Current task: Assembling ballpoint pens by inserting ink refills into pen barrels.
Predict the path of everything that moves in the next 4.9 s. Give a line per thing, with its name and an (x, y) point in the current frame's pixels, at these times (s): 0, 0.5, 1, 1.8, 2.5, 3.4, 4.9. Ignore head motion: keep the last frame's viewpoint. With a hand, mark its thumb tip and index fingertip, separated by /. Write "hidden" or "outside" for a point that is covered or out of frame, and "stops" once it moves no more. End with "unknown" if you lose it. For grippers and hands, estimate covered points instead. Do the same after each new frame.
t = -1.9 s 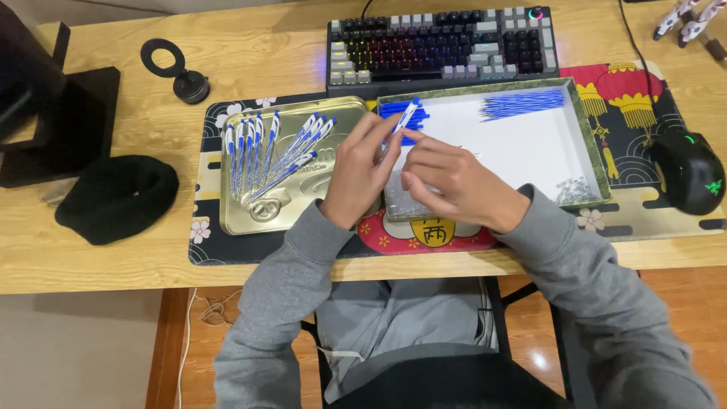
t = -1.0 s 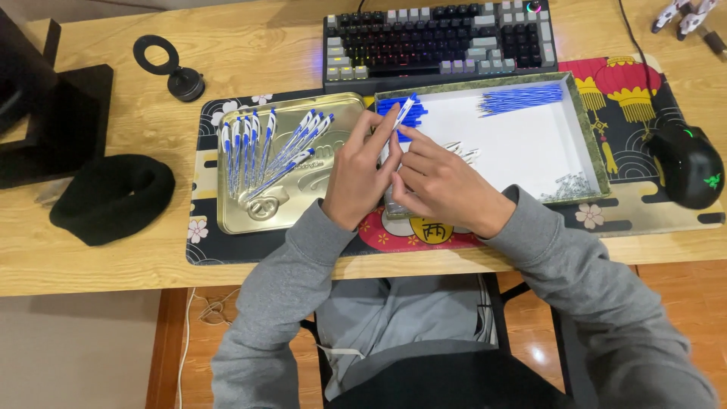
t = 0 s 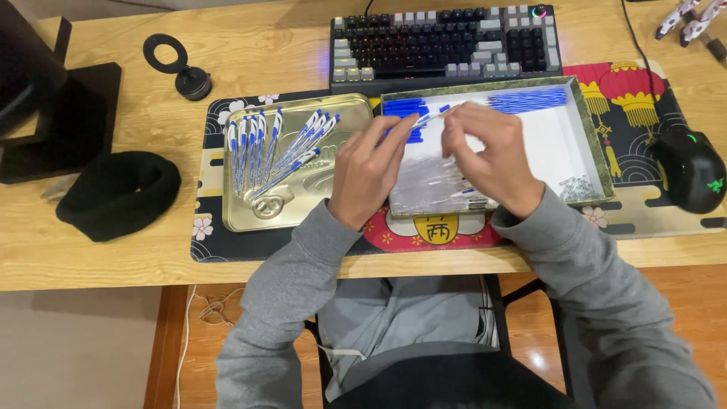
clear pen with white and blue grip: (413, 125) (408, 130) (404, 128) (365, 115) (381, 126) (368, 115) (403, 157)
thin blue ink refill: hidden hidden hidden hidden hidden (468, 99) (514, 113)
left hand: (401, 135)/(420, 112) (398, 136)/(421, 119) (392, 135)/(411, 117) (366, 117)/(376, 100) (381, 127)/(399, 124) (375, 118)/(379, 99) (416, 153)/(431, 137)
right hand: (447, 122)/(446, 157) (449, 122)/(443, 122) (447, 127)/(440, 116) (406, 101)/(409, 94) (411, 136)/(401, 129) (475, 111)/(467, 99) (519, 96)/(527, 89)

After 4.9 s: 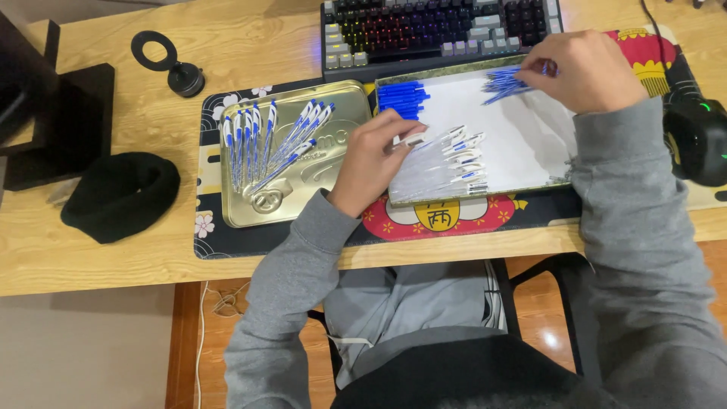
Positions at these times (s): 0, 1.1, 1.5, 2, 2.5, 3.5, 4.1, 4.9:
clear pen with white and blue grip: (398, 145) (435, 143) (432, 140) hidden hidden hidden hidden hidden
thin blue ink refill: (513, 92) (527, 110) (519, 107) (519, 90) hidden hidden hidden hidden
left hand: (411, 141)/(425, 124) (434, 141)/(445, 127) (435, 153)/(442, 130) (455, 155)/(464, 125) (447, 151)/(454, 131) (442, 142)/(439, 140) (441, 137)/(431, 140) (431, 126)/(424, 137)
right hand: (517, 74)/(526, 66) (549, 165)/(546, 159) (504, 113)/(507, 110) (503, 90)/(513, 94) (468, 121)/(458, 126) (452, 137)/(443, 137) stops

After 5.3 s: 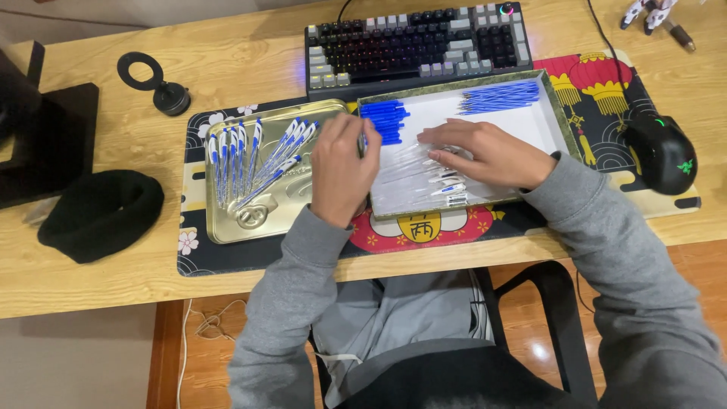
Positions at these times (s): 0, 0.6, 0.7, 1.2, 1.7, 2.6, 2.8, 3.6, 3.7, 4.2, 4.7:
clear pen with white and blue grip: hidden (316, 150) (321, 151) (334, 123) (376, 127) (380, 127) (380, 127) (384, 131) (384, 130) (386, 142) (336, 120)
blue plastic pen plunger: hidden hidden hidden hidden hidden hidden hidden hidden hidden (416, 128) (421, 96)
clear pen with white and blue grip: (268, 183) (271, 210) stops
left hand: (367, 123)/(372, 137) (323, 156)/(319, 148) (330, 150)/(325, 145) (335, 123)/(336, 118) (379, 135)/(384, 102) (378, 136)/(391, 108) (378, 133)/(393, 105) (381, 143)/(392, 107) (381, 144)/(389, 108) (382, 146)/(404, 129) (334, 123)/(345, 107)
right hand: (429, 156)/(422, 146) (433, 152)/(418, 144) (433, 149)/(416, 146) (401, 160)/(386, 158) (388, 171)/(375, 168) (385, 179)/(383, 183) (383, 179)/(385, 184) (386, 188)/(392, 194) (387, 183)/(392, 196) (415, 117)/(422, 149) (435, 96)/(424, 85)

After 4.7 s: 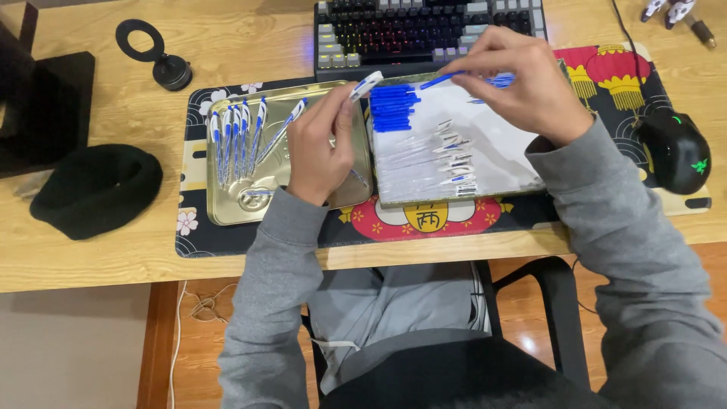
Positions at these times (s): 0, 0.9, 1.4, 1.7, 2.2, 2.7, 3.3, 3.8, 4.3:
clear pen with white and blue grip: (350, 100) (354, 102) (356, 103) (355, 103) (355, 104) (357, 105) (372, 114) (380, 121) (372, 108)
blue plastic pen plunger: (440, 80) (393, 91) hidden hidden hidden hidden hidden hidden hidden
left hand: (348, 103)/(360, 88) (351, 105)/(365, 91) (354, 106)/(367, 91) (354, 106)/(367, 92) (353, 108)/(366, 92) (354, 109)/(367, 93) (356, 123)/(382, 96) (371, 116)/(401, 109) (358, 113)/(382, 92)
right hand: (454, 80)/(444, 68) (395, 97)/(394, 85) (393, 134)/(399, 128) (392, 124)/(399, 121) (390, 130)/(392, 125) (386, 133)/(386, 132) (404, 117)/(392, 83) (417, 131)/(408, 118) (440, 105)/(433, 107)

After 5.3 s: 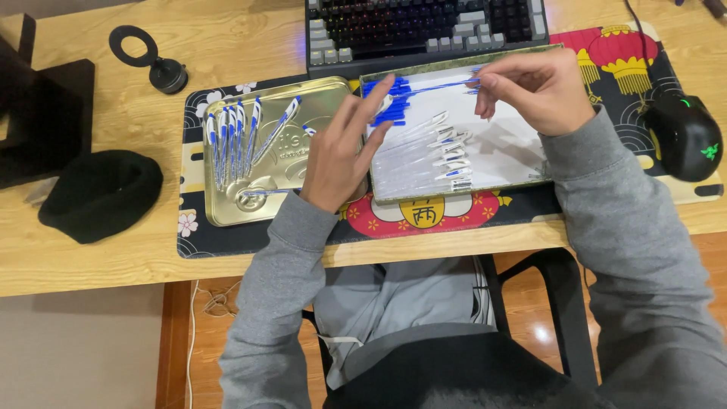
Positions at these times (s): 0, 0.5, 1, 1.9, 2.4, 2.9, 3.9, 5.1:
clear pen with white and blue grip: (366, 112) (366, 119) (365, 120) (408, 138) (432, 134) (424, 130) hidden hidden
thin blue ink refill: (441, 86) (456, 78) (512, 100) hidden hidden hidden hidden hidden
left hand: (389, 123)/(388, 82) (366, 121)/(391, 94) (368, 121)/(391, 92) (400, 137)/(436, 119) (439, 135)/(473, 126) (431, 148)/(439, 128) (460, 175)/(472, 150) (417, 139)/(408, 132)
right hand: (480, 79)/(470, 81) (502, 66)/(499, 82) (545, 90)/(547, 83) (464, 142)/(434, 113) (477, 140)/(454, 122) (525, 129)/(509, 126) (447, 107)/(445, 122) (413, 118)/(414, 138)

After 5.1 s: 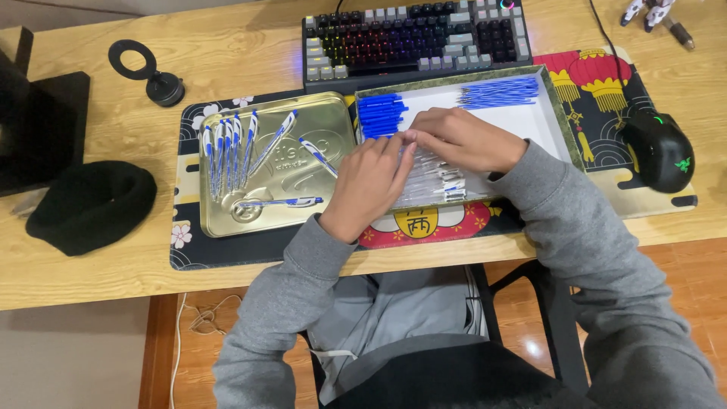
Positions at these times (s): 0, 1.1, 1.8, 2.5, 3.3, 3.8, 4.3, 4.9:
clear pen with white and blue grip: (274, 142) (274, 142) (274, 142) (294, 147) (367, 141) (393, 137) (378, 128) (377, 129)
left hand: (414, 151)/(405, 145) (403, 143)/(395, 149) (357, 122)/(363, 130) (294, 147)/(295, 139) (367, 140)/(376, 127) (389, 152)/(395, 134) (379, 141)/(381, 124) (377, 141)/(383, 121)
right hand: (409, 131)/(410, 150) (404, 151)/(409, 158) (399, 151)/(402, 157) (404, 143)/(402, 146) (397, 141)/(396, 136) (404, 127)/(402, 135) (410, 117)/(410, 139) (395, 152)/(399, 165)

